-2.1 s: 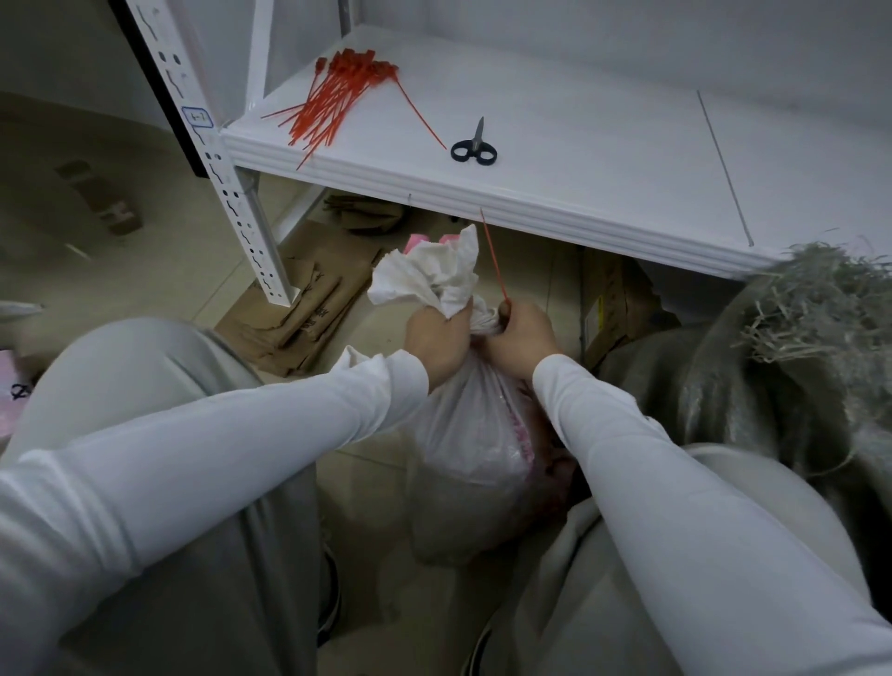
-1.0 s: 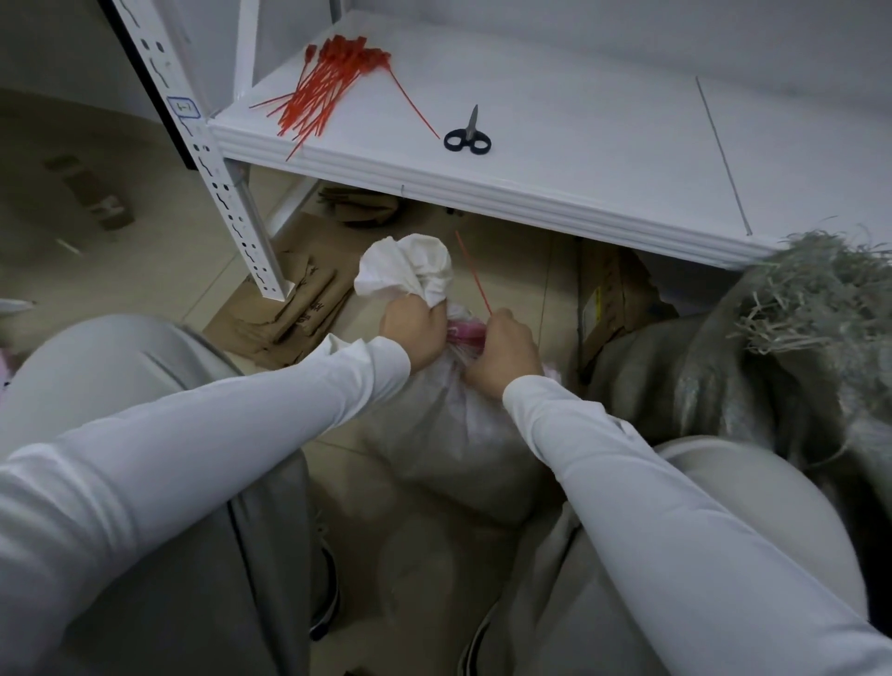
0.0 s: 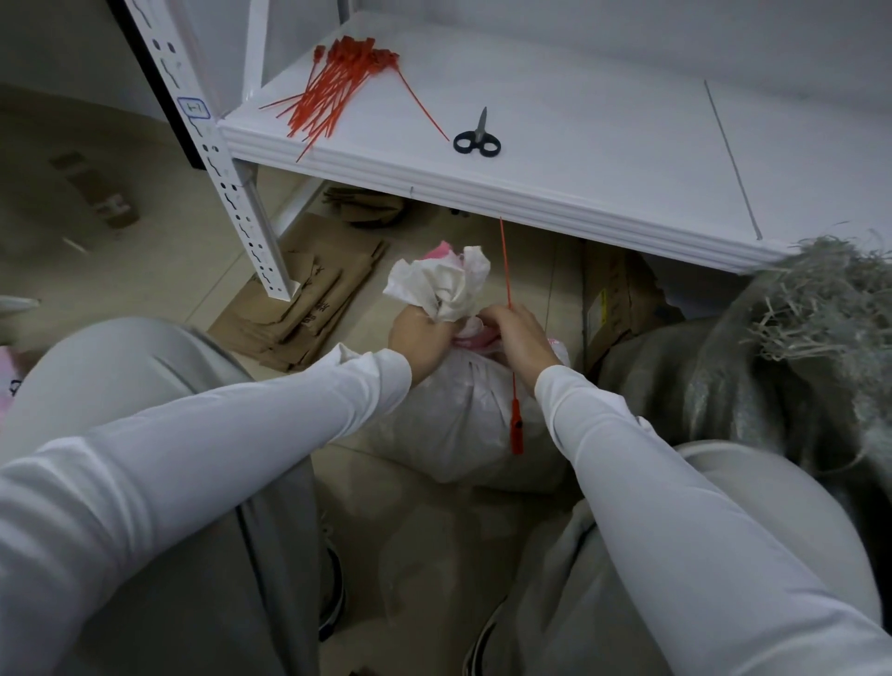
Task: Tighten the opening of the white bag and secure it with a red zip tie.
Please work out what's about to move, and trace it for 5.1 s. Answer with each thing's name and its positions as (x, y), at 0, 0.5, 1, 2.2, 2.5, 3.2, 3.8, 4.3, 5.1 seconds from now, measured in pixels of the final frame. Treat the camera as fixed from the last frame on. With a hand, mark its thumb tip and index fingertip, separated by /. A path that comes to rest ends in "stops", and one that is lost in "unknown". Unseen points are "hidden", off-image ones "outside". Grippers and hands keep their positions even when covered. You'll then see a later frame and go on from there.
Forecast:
white bag with pink trim: (463, 397) (467, 392) (491, 399) (489, 395) (489, 395) (472, 416) (467, 403) (481, 409) (493, 406)
red zip tie: (511, 334) (529, 273) (614, 345) (502, 318) (496, 316) (444, 368) (455, 334) (484, 332) (519, 315)
left hand: (465, 312)/(460, 322) (452, 314)/(447, 310) (474, 315)/(467, 309) (469, 307)/(457, 304) (464, 302)/(450, 308) (457, 308)/(454, 314) (462, 279)/(453, 309) (452, 331)/(477, 325) (487, 347)/(484, 350)
right hand: (479, 305)/(477, 326) (526, 263)/(516, 291) (555, 319)/(558, 313) (537, 324)/(535, 317) (521, 329)/(516, 335) (439, 378)/(446, 344) (472, 329)/(458, 328) (479, 336)/(467, 336) (515, 315)/(514, 326)

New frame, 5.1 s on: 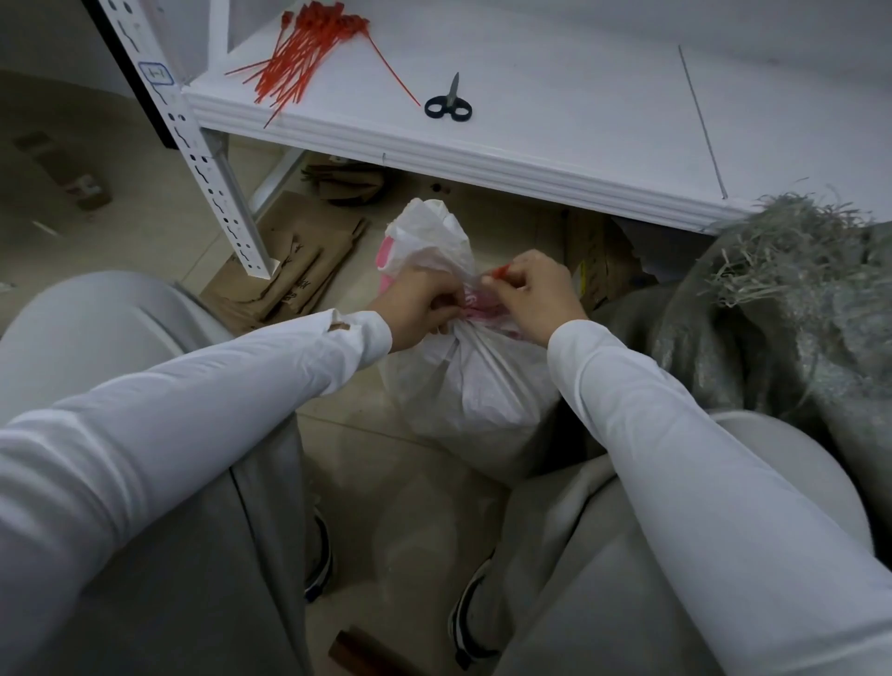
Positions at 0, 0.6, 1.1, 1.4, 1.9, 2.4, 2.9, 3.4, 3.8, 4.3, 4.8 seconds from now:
red zip tie: (491, 276) (508, 279) (496, 283) (493, 286) (501, 293) (498, 293) (496, 292) (490, 294) (494, 291) stops
left hand: (460, 308)/(457, 311) (464, 327)/(468, 323) (469, 307)/(464, 309) (468, 307)/(464, 310) (486, 311)/(482, 314) (489, 306)/(487, 313) stops
right hand: (486, 275)/(485, 286) (500, 282)/(486, 287) (482, 283)/(478, 284) (503, 277)/(486, 298) (520, 292)/(516, 300) (515, 295)/(505, 296) (513, 295)/(504, 295) (504, 298)/(496, 299) (515, 291)/(496, 284) (527, 282)/(509, 278) (512, 298)/(497, 285)

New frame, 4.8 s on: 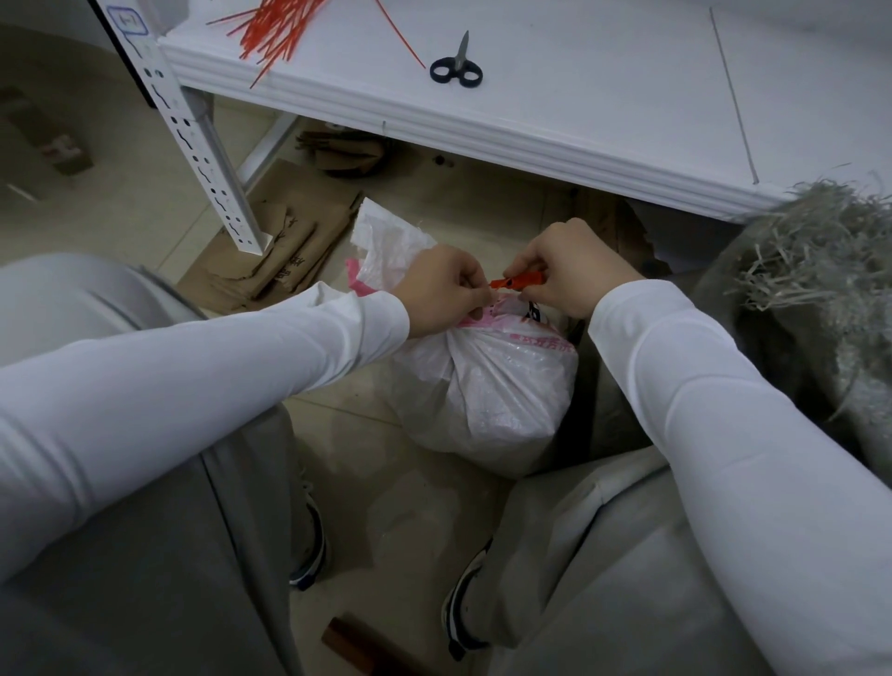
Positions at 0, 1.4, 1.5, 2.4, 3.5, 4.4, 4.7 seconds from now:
red zip tie: (507, 283) (496, 283) (495, 284) (500, 283) (496, 280) (498, 289) (495, 296)
left hand: (495, 292)/(489, 300) (492, 294)/(486, 304) (493, 292)/(486, 303) (490, 288)/(482, 291) (476, 289)/(476, 283) (501, 280)/(500, 283) (499, 293)/(500, 289)
right hand: (520, 288)/(504, 273) (507, 270)/(506, 290) (503, 273)/(503, 290) (489, 278)/(494, 280) (490, 273)/(492, 272) (494, 271)/(490, 272) (502, 264)/(495, 269)

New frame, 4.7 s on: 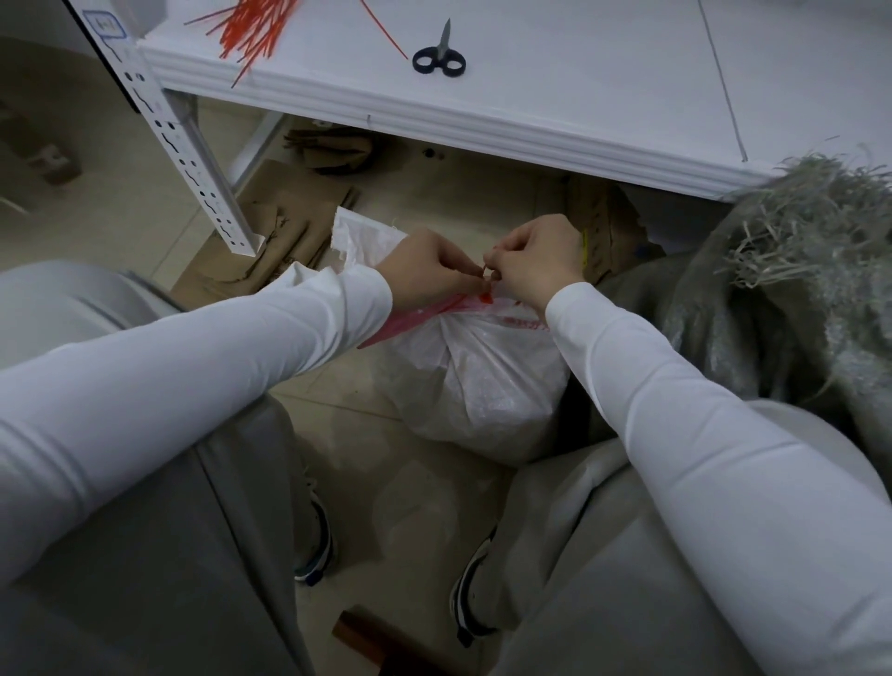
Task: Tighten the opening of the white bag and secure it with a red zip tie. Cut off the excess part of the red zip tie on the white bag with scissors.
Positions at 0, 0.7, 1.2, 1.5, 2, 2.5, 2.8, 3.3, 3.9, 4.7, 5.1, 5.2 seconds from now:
red zip tie: (486, 286) (468, 298) (456, 314) (448, 311) (448, 298) (457, 290) (443, 317) stops
black-handled scissors: (440, 54) (440, 54) (440, 54) (440, 54) (440, 54) (440, 54) (440, 54) (440, 54) (440, 54) (461, 73) (494, 62) (506, 54)
left hand: (491, 283)/(492, 279) (473, 290)/(474, 286) (469, 296)/(463, 296) (467, 296)/(446, 310) (460, 283)/(457, 282) (465, 274)/(448, 278) (458, 284)/(447, 247) (444, 195)/(421, 201) (442, 92)/(435, 63) (453, 87)/(463, 74) (481, 81)/(484, 74) (482, 92)/(489, 84)
right hand: (493, 253)/(486, 259) (515, 255)/(513, 263) (466, 287)/(493, 303) (463, 283)/(484, 305) (484, 260)/(487, 289) (525, 205)/(510, 227) (492, 214)/(501, 201) (482, 127)/(469, 137) (475, 76)/(472, 91) (505, 85)/(500, 101) (572, 85)/(562, 92) (577, 85)/(564, 84)

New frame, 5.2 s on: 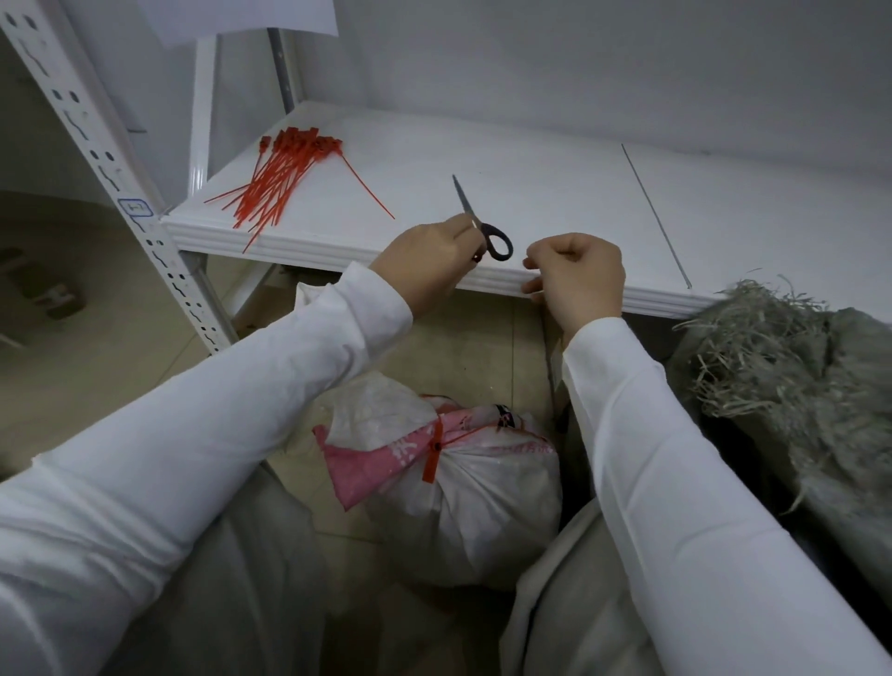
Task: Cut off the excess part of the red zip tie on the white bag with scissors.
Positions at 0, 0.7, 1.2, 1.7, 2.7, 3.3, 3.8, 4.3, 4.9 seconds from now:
white bag with pink trim: (449, 477) (449, 477) (449, 477) (449, 477) (449, 477) (449, 477) (449, 477) (453, 471) (459, 496)
red zip tie: (438, 445) (438, 445) (438, 445) (442, 444) (438, 436) (436, 450) (453, 422) (453, 422) (466, 435)
black-handled scissors: (478, 226) (512, 346) (556, 334) (578, 343) (522, 432) (491, 445) (487, 439) (494, 435) (486, 431)
left hand: (460, 256)/(466, 250) (509, 400)/(497, 404) (477, 424)/(482, 383) (478, 418)/(465, 421) (469, 381)/(462, 384) (479, 390)/(470, 393) (434, 371)/(450, 373) (411, 427)/(432, 376) (465, 431)/(424, 434)
right hand: (539, 253)/(528, 251) (513, 370)/(517, 383) (557, 371)/(565, 362) (557, 367)/(582, 376) (520, 470)/(535, 430) (492, 458)/(497, 429) (468, 462)/(505, 471) (463, 434)/(490, 461) (460, 441)/(485, 461)

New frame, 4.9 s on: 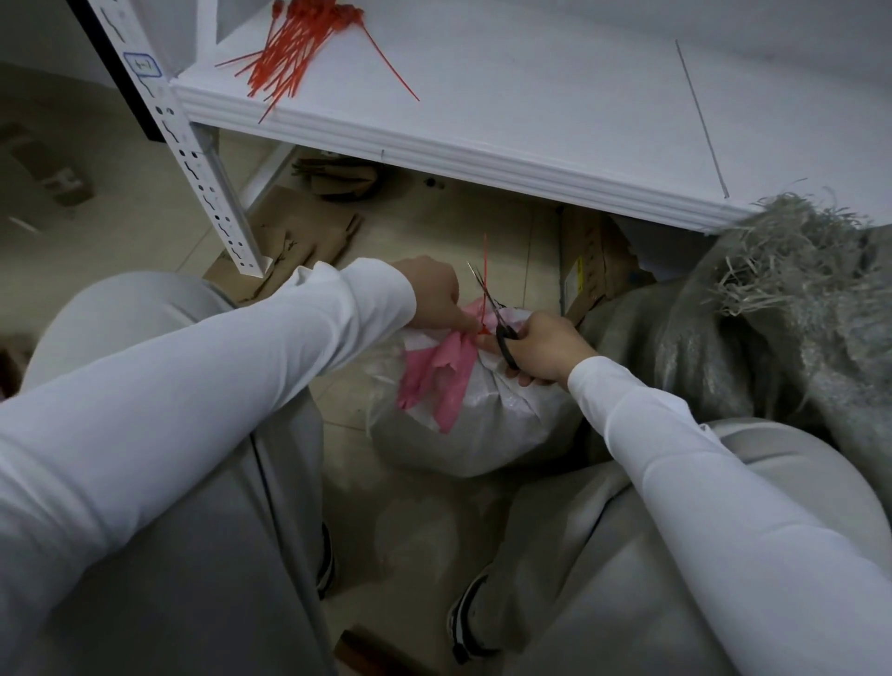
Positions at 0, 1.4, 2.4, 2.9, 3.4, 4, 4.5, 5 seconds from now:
red zip tie: (482, 318) (484, 336) (486, 329) (481, 326) (477, 325) stops
black-handled scissors: (500, 323) (525, 352) (497, 349) (494, 350) (494, 347) (491, 345) stops
left hand: (480, 321)/(439, 323) (504, 288)/(504, 289) (509, 284)/(507, 286) (502, 276)/(499, 276) (503, 277)/(501, 279) (496, 270)/(496, 273) (500, 273)/(497, 276) (490, 265)/(492, 271)
right hand: (474, 330)/(497, 351) (508, 379)/(547, 369) (485, 361)/(520, 371) (490, 367)/(513, 378) (484, 356)/(508, 358) (493, 355)/(506, 363) (488, 348)/(507, 357) (500, 352)/(510, 363)

